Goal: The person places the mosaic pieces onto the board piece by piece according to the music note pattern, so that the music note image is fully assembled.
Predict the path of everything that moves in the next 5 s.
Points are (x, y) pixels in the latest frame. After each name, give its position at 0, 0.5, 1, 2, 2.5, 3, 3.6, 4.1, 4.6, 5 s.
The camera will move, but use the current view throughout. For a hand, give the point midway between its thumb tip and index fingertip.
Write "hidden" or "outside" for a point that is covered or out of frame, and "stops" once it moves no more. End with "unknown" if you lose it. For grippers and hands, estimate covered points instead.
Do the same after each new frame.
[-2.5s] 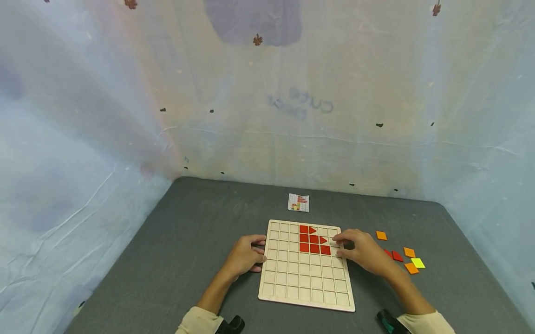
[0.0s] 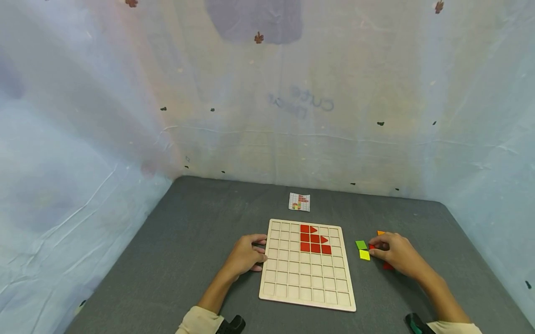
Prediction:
red triangle tile: (372, 247) (357, 246) (343, 247) (335, 250) stops
right hand: (365, 250) (351, 250) (335, 251) (332, 253) (331, 249) (345, 236) (370, 230) (377, 236) stops

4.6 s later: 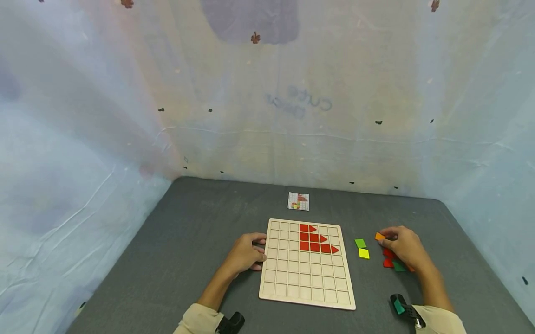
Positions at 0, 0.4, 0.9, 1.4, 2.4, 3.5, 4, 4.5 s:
orange square tile: (380, 238) (378, 235) (358, 232) (333, 241) (307, 256) stops
right hand: (379, 239) (376, 238) (354, 236) (328, 243) (304, 257) (308, 254) (330, 240) (349, 238)

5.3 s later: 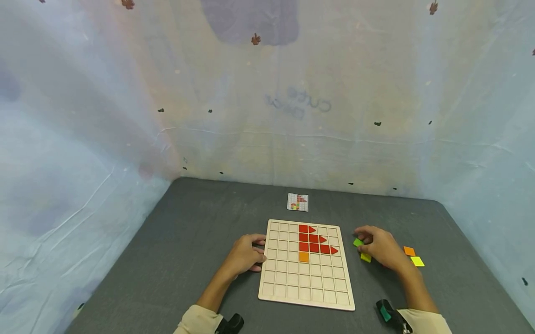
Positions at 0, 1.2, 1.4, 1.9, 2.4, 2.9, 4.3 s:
light green square tile: (358, 243) (343, 243) (336, 246) (322, 251) (309, 262) (305, 267) (304, 269)
right hand: (353, 243) (340, 247) (333, 249) (318, 256) (306, 266) (302, 270) (345, 240)

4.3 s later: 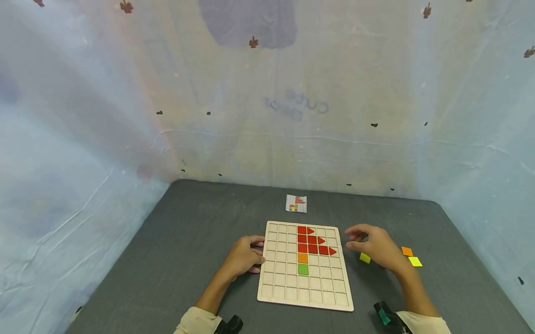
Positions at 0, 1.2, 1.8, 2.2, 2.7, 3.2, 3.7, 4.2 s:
orange square tile: (407, 251) (407, 251) (406, 251) (405, 250) (401, 243) (379, 238) (350, 242) (327, 253)
right hand: (343, 240) (400, 243) (405, 251) (405, 253) (400, 246) (377, 242) (348, 246) (325, 258)

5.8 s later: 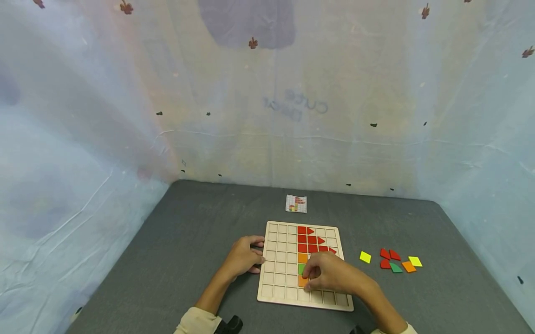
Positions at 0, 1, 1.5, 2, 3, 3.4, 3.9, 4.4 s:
right hand: (301, 286) (323, 258) (346, 246) (367, 244) (391, 254) stops

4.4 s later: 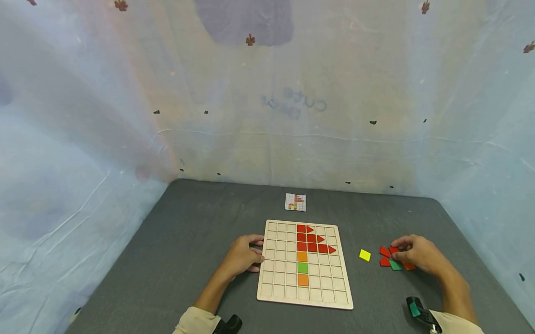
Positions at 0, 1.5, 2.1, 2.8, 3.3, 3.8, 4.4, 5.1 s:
red square tile: (394, 250) (360, 241) (338, 252) (315, 275) (307, 287) (304, 291) stops
right hand: (391, 252) (356, 243) (332, 254) (309, 279) (300, 291) stops

